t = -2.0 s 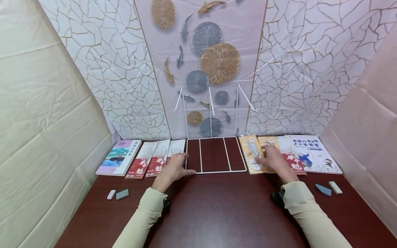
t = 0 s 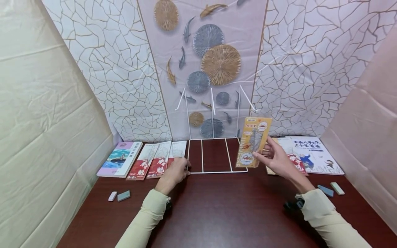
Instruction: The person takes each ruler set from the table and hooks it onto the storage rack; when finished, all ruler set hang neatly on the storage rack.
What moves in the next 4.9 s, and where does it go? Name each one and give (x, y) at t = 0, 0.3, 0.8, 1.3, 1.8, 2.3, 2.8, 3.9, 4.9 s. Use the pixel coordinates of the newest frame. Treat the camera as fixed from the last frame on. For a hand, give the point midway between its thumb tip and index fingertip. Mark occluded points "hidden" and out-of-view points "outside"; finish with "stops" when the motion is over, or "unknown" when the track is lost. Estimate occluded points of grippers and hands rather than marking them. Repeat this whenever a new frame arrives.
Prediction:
yellow packaged ruler set: (254, 142) (253, 141) (251, 141) (246, 128) (246, 126) (242, 123) stops
yellow packaged ruler set: (273, 159) (273, 159) (273, 159) (273, 159) (273, 159) (273, 159) (271, 156) (270, 134) (254, 138)
right hand: (258, 144) (258, 145) (256, 146) (254, 134) (254, 132) (271, 146) (275, 151) (278, 132) (257, 135)

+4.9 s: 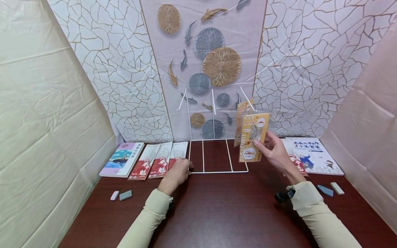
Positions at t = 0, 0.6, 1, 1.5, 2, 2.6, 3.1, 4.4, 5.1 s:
yellow packaged ruler set: (254, 138) (250, 134) (250, 132) (248, 129) stops
red and white ruler set: (291, 157) (291, 157) (291, 157) (291, 157) (291, 157) (286, 156) (286, 154) (247, 135) (221, 144)
right hand: (257, 135) (254, 131) (255, 130) (271, 138) (289, 151) (289, 153) (291, 147) (251, 135) (225, 143)

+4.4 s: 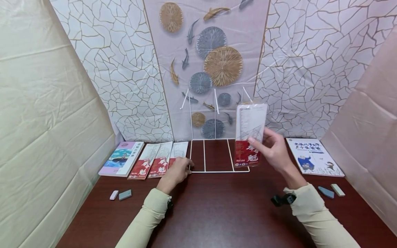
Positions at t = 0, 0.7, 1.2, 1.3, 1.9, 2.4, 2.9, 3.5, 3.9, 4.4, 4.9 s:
red and white ruler set: (249, 135) (223, 144) (221, 141) (220, 139) (218, 131) (218, 126) stops
red and white ruler set: (178, 158) (178, 158) (178, 158) (178, 158) (178, 158) (178, 158) (178, 158) (184, 158) (185, 159) (185, 155) (189, 139)
left hand: (196, 168) (196, 168) (196, 168) (196, 168) (196, 168) (196, 168) (189, 159) (192, 164) (192, 164) (183, 150) (186, 143)
right hand: (253, 135) (227, 143) (224, 138) (224, 136) (224, 131) (230, 153) (246, 161) (250, 163) stops

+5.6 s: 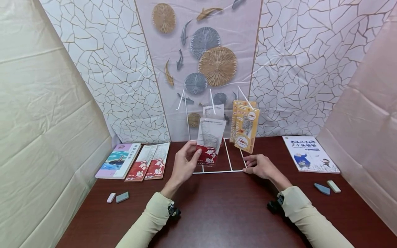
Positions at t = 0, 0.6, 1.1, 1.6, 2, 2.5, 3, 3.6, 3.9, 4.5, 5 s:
red and white ruler set: (210, 142) (212, 142) (210, 137) (214, 134) stops
red and white ruler set: (157, 161) (157, 161) (157, 161) (157, 161) (157, 161) (161, 162) (167, 164) (171, 160) (172, 154) (174, 139) (179, 137)
left hand: (204, 148) (209, 148) (209, 143) (190, 145) (168, 158) (172, 165) (174, 166) (170, 154) (171, 149) (173, 140) (178, 138)

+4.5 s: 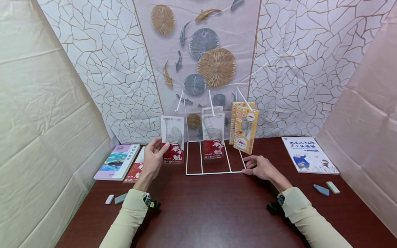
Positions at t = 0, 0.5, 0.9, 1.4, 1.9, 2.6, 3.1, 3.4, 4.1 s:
red and white ruler set: (173, 140) (178, 138) (179, 139) (179, 135) (182, 132) stops
red and white ruler set: (138, 164) (138, 164) (138, 164) (138, 164) (138, 164) (147, 165) (149, 165) (152, 163) (151, 137)
left hand: (172, 141) (177, 140) (178, 141) (179, 135) (175, 141) (154, 160) (157, 162) (155, 158) (153, 136)

